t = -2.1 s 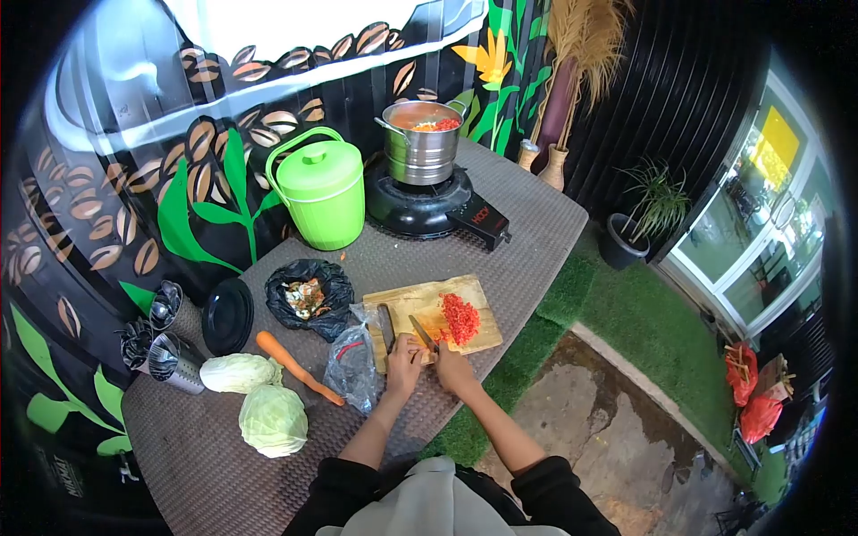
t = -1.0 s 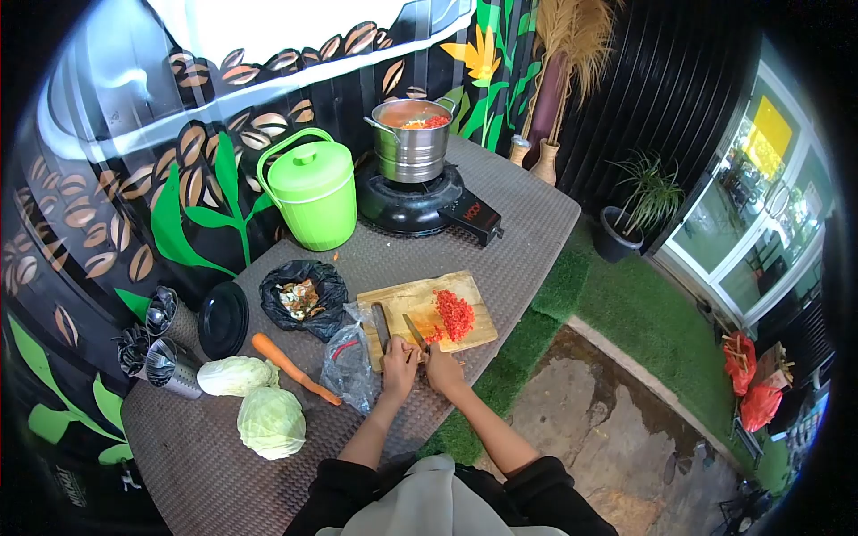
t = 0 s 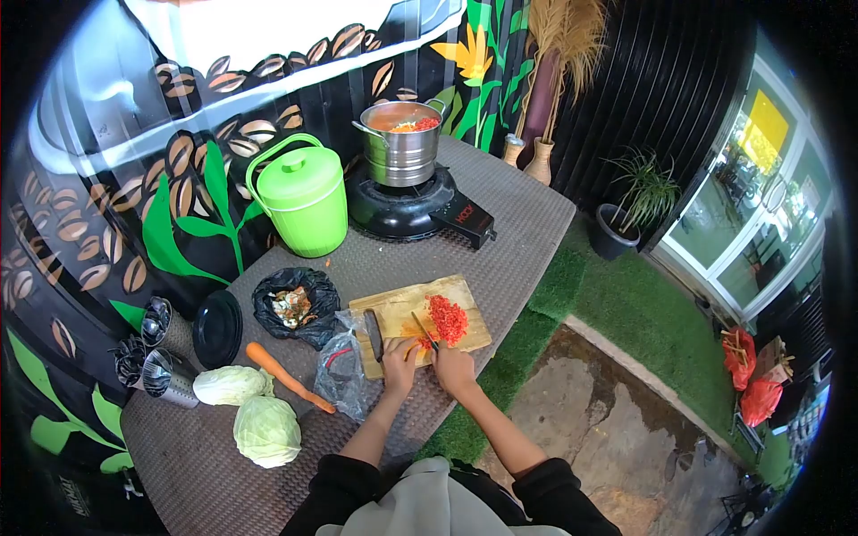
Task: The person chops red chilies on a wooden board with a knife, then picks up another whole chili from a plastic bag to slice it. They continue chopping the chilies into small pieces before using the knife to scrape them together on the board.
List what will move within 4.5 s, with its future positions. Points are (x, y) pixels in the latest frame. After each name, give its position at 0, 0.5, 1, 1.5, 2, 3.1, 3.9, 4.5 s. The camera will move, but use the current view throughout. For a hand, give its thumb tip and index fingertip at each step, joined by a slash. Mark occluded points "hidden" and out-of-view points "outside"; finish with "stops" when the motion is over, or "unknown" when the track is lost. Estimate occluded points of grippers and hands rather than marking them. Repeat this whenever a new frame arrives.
black-handled kitchen knife: (428, 338) (421, 334) (424, 339) (422, 340) (425, 333) (436, 335) (448, 316) (443, 324)
right hand: (433, 352)/(444, 351) (427, 352)/(438, 348) (428, 357)/(441, 355) (425, 359)/(438, 358) (430, 351)/(441, 348) (442, 355)/(453, 353) (454, 326)/(464, 330) (446, 332)/(456, 338)

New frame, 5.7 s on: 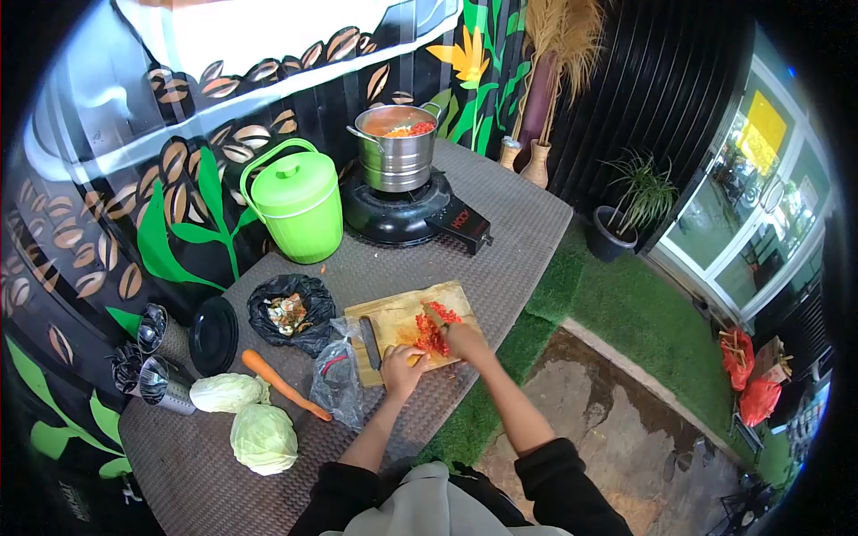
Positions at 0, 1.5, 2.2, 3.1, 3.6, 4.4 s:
black-handled kitchen knife: (440, 322) (449, 332) (456, 333) (419, 345) (404, 344) (405, 345)
left hand: (426, 356)/(421, 355) (426, 357)/(420, 354) (417, 351)/(420, 346) (360, 365)/(366, 358) (330, 371)/(319, 362) (329, 367)/(321, 354)
right hand: (443, 327)/(452, 331) (449, 346)/(460, 348) (460, 345)/(470, 347) (419, 365)/(433, 365) (413, 370)/(423, 362) (356, 406)/(352, 383)

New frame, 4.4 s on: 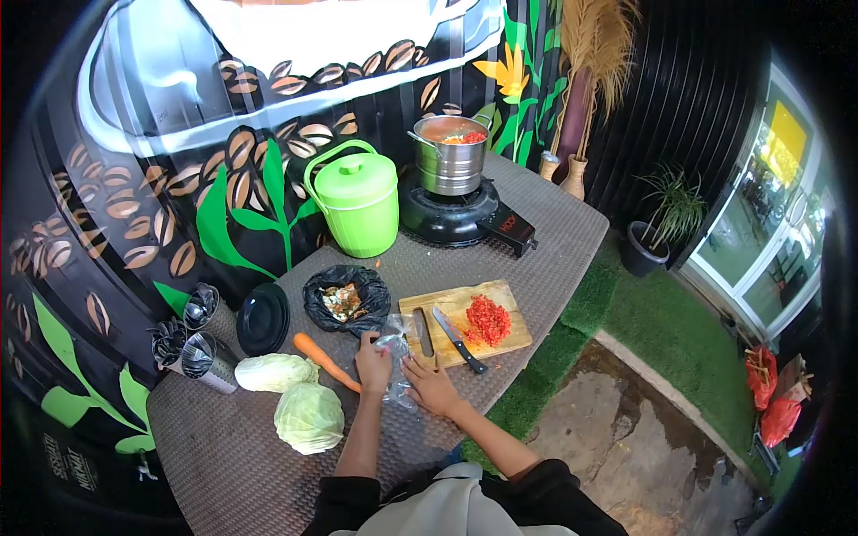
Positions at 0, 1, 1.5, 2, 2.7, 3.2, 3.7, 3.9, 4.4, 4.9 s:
whole red chili: (382, 348) (459, 334) (458, 340) (415, 344) (423, 354) (433, 355) (426, 355) (427, 356) (440, 348) (443, 348)
left hand: (384, 349)/(378, 336) (458, 328)/(452, 324) (467, 340)/(463, 334) (422, 335)/(420, 334) (433, 354)/(430, 346) (436, 355)/(435, 347) (430, 354)/(430, 346) (432, 355)/(432, 347) (446, 349)/(446, 342) (451, 348)/(449, 342)
right hand: (408, 388)/(405, 366) (479, 347)/(472, 346) (482, 340)/(484, 337) (423, 311)/(425, 310) (373, 282)/(377, 287) (466, 357)/(469, 342) (463, 357)/(470, 353) (481, 350)/(486, 348) (482, 351)/(488, 348) (466, 355)/(478, 346)

